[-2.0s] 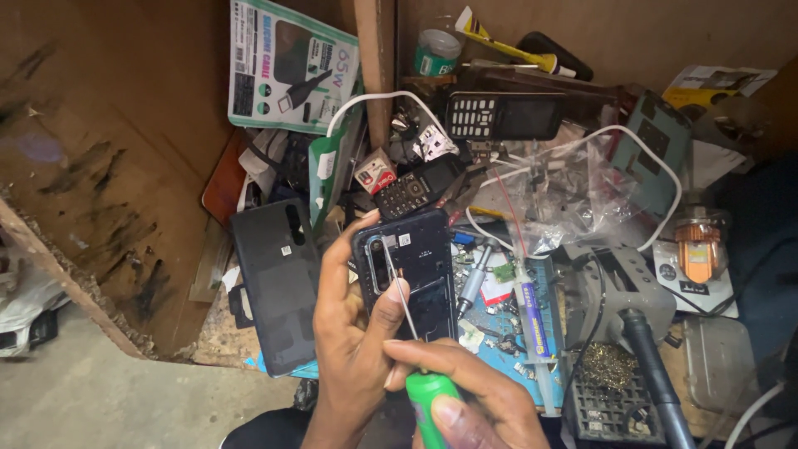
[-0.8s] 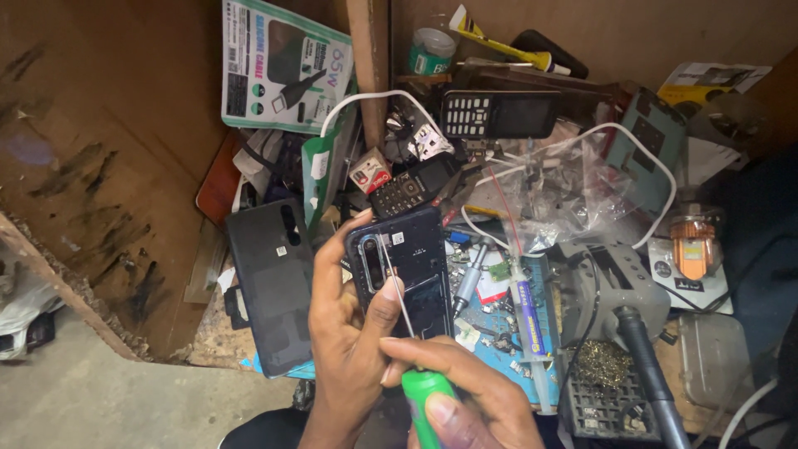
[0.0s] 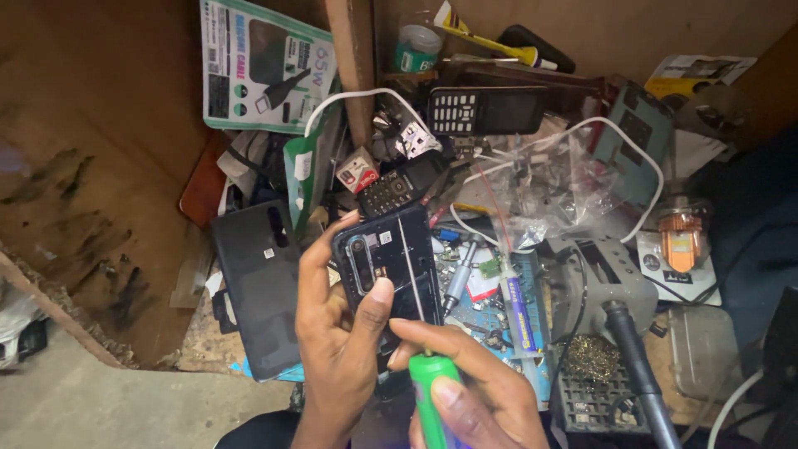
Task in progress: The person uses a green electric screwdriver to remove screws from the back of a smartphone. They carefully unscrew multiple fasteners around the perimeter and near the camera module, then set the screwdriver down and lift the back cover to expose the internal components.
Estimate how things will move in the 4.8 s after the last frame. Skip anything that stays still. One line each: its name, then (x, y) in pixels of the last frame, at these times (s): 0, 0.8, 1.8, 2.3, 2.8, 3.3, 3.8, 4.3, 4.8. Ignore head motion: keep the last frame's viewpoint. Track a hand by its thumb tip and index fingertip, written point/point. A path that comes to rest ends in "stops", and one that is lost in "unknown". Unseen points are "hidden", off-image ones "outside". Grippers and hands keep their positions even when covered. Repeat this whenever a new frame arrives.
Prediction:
dark smartphone with open back: (391, 296) (391, 297) (392, 296) (392, 297) (389, 298) (390, 297) (391, 298) (379, 294) (363, 287)
left hand: (383, 282)/(350, 222) (385, 282)/(348, 222) (384, 283)/(349, 217) (385, 283)/(347, 216) (381, 282)/(346, 217) (382, 282)/(348, 218) (381, 283)/(346, 216) (365, 275)/(322, 212) (348, 268)/(308, 207)

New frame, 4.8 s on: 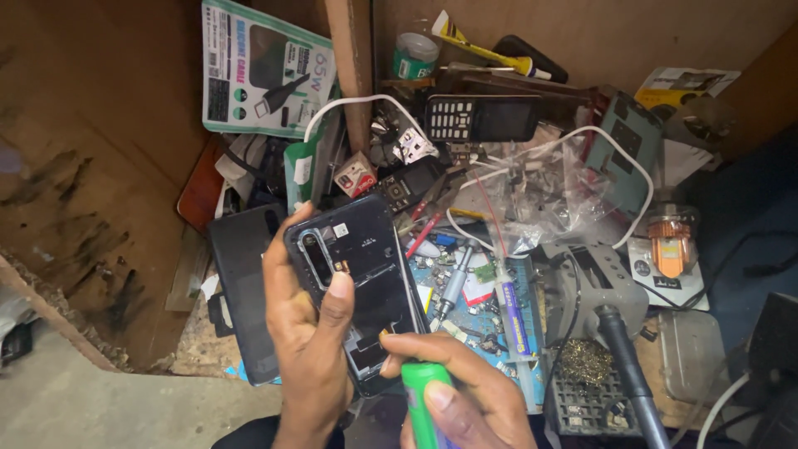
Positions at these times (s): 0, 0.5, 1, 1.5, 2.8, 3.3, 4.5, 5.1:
dark smartphone with open back: (359, 291) (374, 299) (356, 292) (370, 299) (387, 299) (391, 298) (386, 299) (379, 301)
left hand: (344, 271)/(306, 212) (361, 280)/(327, 215) (337, 274)/(304, 212) (356, 279)/(321, 213) (377, 281)/(343, 212) (380, 285)/(348, 211) (374, 284)/(342, 212) (362, 285)/(327, 215)
right hand: (441, 388)/(397, 346) (456, 387)/(407, 342) (438, 388)/(393, 349) (448, 386)/(400, 344) (437, 392)/(391, 350) (432, 399)/(381, 359) (444, 397)/(393, 352) (451, 384)/(410, 336)

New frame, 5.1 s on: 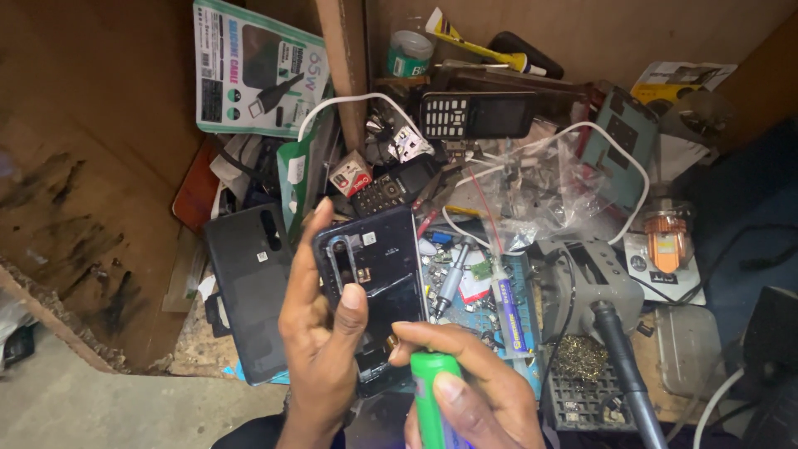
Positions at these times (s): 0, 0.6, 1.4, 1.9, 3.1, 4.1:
dark smartphone with open back: (375, 299) (335, 287) (344, 293) (354, 299) (364, 301) (285, 279)
green electric screwdriver: (435, 377) (408, 392) (418, 388) (423, 388) (432, 384) (411, 372)
left hand: (358, 284)/(323, 213) (310, 274)/(262, 204) (321, 277)/(287, 208) (331, 278)/(298, 208) (342, 280)/(315, 208) (187, 249)/(196, 216)
right hand: (448, 383)/(407, 335) (420, 396)/(376, 357) (431, 392)/(386, 349) (437, 391)/(392, 347) (445, 388)/(401, 347) (408, 396)/(403, 321)

